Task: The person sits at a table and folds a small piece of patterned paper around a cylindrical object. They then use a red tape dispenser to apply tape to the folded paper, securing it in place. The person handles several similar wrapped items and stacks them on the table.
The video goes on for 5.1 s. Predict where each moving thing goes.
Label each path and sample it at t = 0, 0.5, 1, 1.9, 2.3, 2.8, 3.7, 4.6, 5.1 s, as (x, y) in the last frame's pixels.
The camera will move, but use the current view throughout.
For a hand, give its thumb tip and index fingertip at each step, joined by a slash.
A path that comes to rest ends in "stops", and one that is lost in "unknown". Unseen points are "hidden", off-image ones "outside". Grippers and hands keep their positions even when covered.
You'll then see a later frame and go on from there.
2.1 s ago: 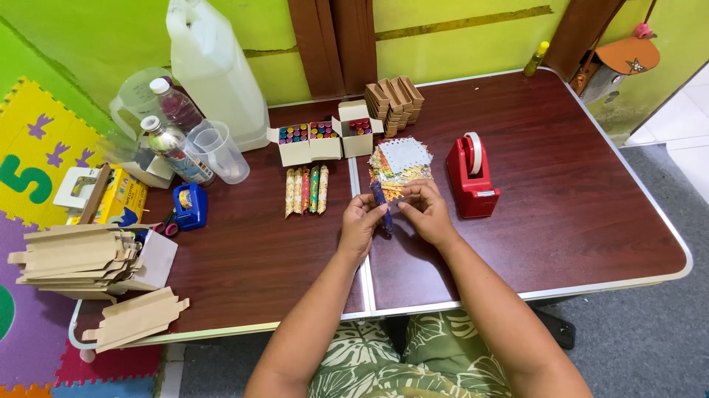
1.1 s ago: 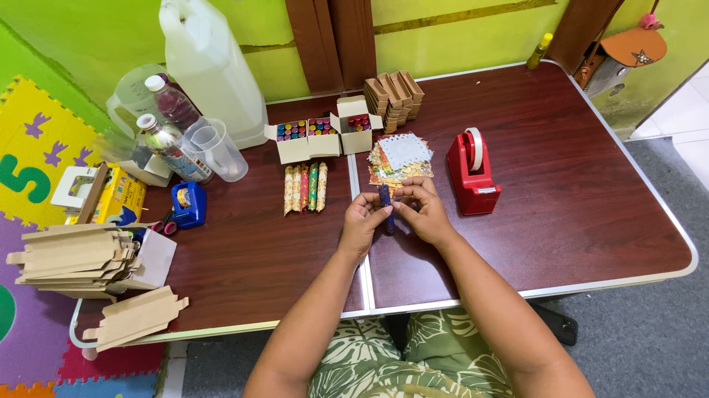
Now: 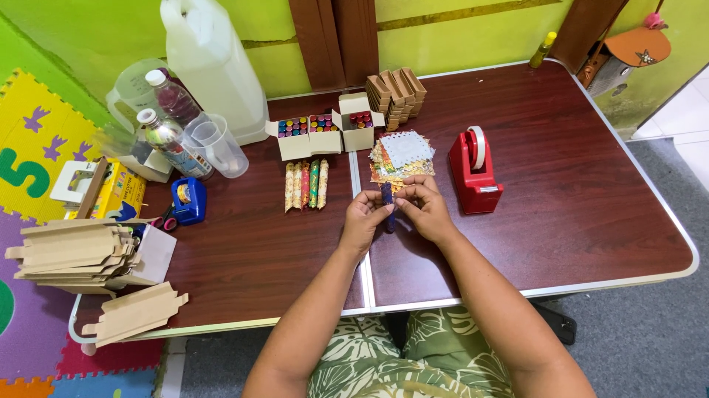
purple patterned paper-wrapped tube: (388, 206) (388, 206) (388, 207) (390, 208) (389, 207) (389, 205) (378, 196) (374, 201) (372, 200)
left hand: (394, 207)/(385, 194) (394, 207)/(385, 195) (395, 208)/(386, 195) (394, 208)/(387, 196) (392, 206)/(389, 193) (386, 201)/(385, 192) (387, 198)/(382, 185) (371, 195)/(369, 184) (371, 190)/(367, 186)
right hand: (397, 201)/(397, 194) (398, 202)/(397, 197) (398, 200)/(398, 197) (401, 199)/(403, 202) (401, 198)/(403, 201) (399, 195)/(396, 200) (387, 212)/(396, 206) (375, 235)/(389, 219) (379, 225)/(387, 217)

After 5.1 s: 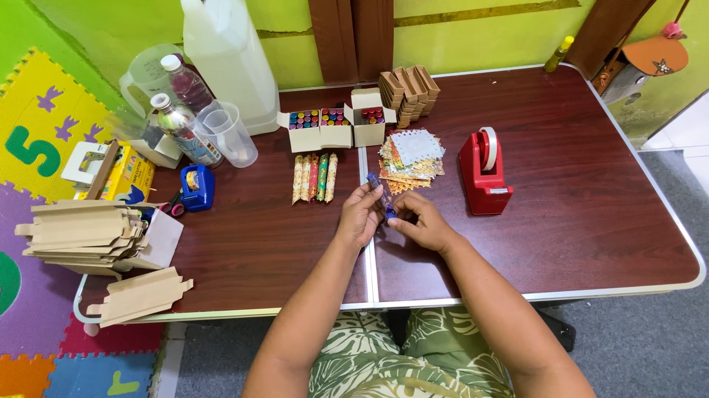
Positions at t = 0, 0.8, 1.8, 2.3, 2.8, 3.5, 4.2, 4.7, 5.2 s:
left hand: (381, 187)/(377, 183) (392, 198)/(384, 186) (386, 192)/(378, 188) (386, 192)/(377, 189) (386, 193)/(376, 188) (384, 191)/(378, 189) (386, 193)/(380, 190) (382, 190)/(372, 181) (391, 203)/(392, 192)
right hand: (388, 222)/(395, 215) (397, 214)/(398, 204) (395, 216)/(392, 205) (394, 214)/(391, 205) (395, 214)/(392, 204) (397, 212)/(393, 204) (396, 213)/(393, 206) (399, 207)/(395, 198) (397, 211)/(397, 196)

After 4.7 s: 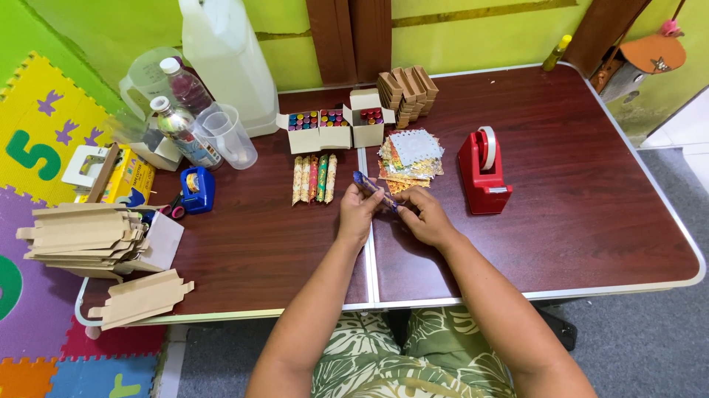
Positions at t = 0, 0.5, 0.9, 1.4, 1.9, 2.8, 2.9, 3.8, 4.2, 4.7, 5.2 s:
purple patterned paper-wrapped tube: (377, 192) (387, 201) (392, 199) (386, 200) (386, 197) (396, 205) (394, 198) (389, 198) (384, 195) (302, 170) (300, 174)
left hand: (382, 190)/(372, 180) (391, 202)/(391, 191) (402, 203)/(393, 198) (393, 198)/(385, 191) (351, 177)/(380, 190) (395, 202)/(392, 198) (393, 200)/(392, 194) (392, 198)/(392, 191) (386, 191)/(388, 188) (315, 178)/(304, 172) (304, 183)/(296, 178)
right hand: (399, 206)/(394, 197) (397, 210)/(397, 195) (395, 214)/(395, 203) (390, 216)/(393, 207) (393, 207)/(395, 196) (403, 203)/(410, 175) (404, 202)/(413, 177) (399, 206)/(400, 205) (399, 207)/(400, 207) (401, 211)/(402, 209) (401, 216)/(402, 212)

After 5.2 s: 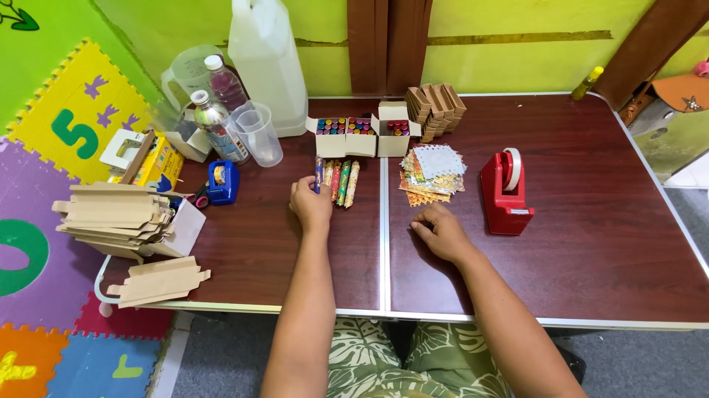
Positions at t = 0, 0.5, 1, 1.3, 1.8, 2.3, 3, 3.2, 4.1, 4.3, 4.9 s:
cream patterned paper-wrapped tube: (351, 184) (351, 184) (351, 184) (351, 184) (351, 184) (351, 184) (352, 180) (351, 180) (345, 176) (332, 177) (330, 176)
left hand: (321, 185)/(315, 180) (324, 190)/(316, 183) (327, 187)/(316, 177) (328, 187)/(317, 178) (327, 185)/(318, 178) (314, 174)/(316, 178) (357, 198)/(345, 196) (354, 198)/(342, 194) (345, 193)/(335, 190) (335, 191)/(324, 189) (333, 189)/(323, 188)

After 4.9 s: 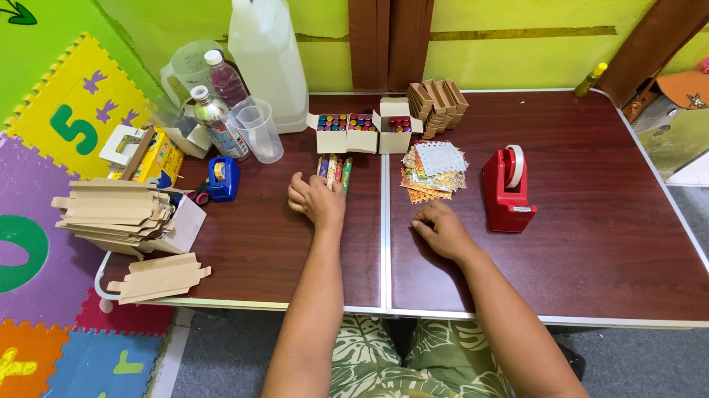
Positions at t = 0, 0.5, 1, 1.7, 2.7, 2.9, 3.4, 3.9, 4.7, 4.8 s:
right hand: (414, 225)/(416, 222) (415, 224)/(416, 222) (407, 225)/(409, 220) (347, 190)/(350, 180) (343, 199)/(347, 180) (348, 198)/(348, 181) (348, 197)/(343, 191) (351, 194)/(344, 185) stops

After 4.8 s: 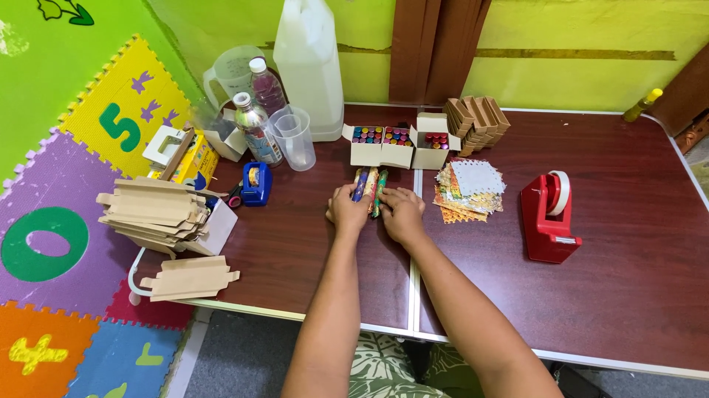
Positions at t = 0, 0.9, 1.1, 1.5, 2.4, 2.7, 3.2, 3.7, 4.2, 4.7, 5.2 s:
purple patterned paper-wrapped tube: (361, 185) (358, 184) (359, 184) (357, 183) (357, 183) (357, 183) (357, 184) (356, 184) (359, 185) (364, 184) (368, 172)
left hand: (368, 197)/(358, 187) (370, 196)/(355, 185) (370, 196)/(355, 184) (369, 190)/(344, 181) (344, 177)/(347, 184) (348, 178)/(347, 183) (346, 179)/(340, 181) (347, 182)/(333, 178) (369, 190)/(361, 180) (373, 193)/(370, 185) (380, 189)/(380, 183)
right hand: (382, 207)/(379, 197) (380, 207)/(377, 197) (379, 207)/(377, 197) (380, 205)/(378, 195) (381, 206)/(376, 197) (379, 206)/(377, 197) (381, 206)/(378, 196) (398, 193)/(394, 184) (462, 201)/(473, 183) (464, 195)/(470, 190) (473, 188)/(473, 191)

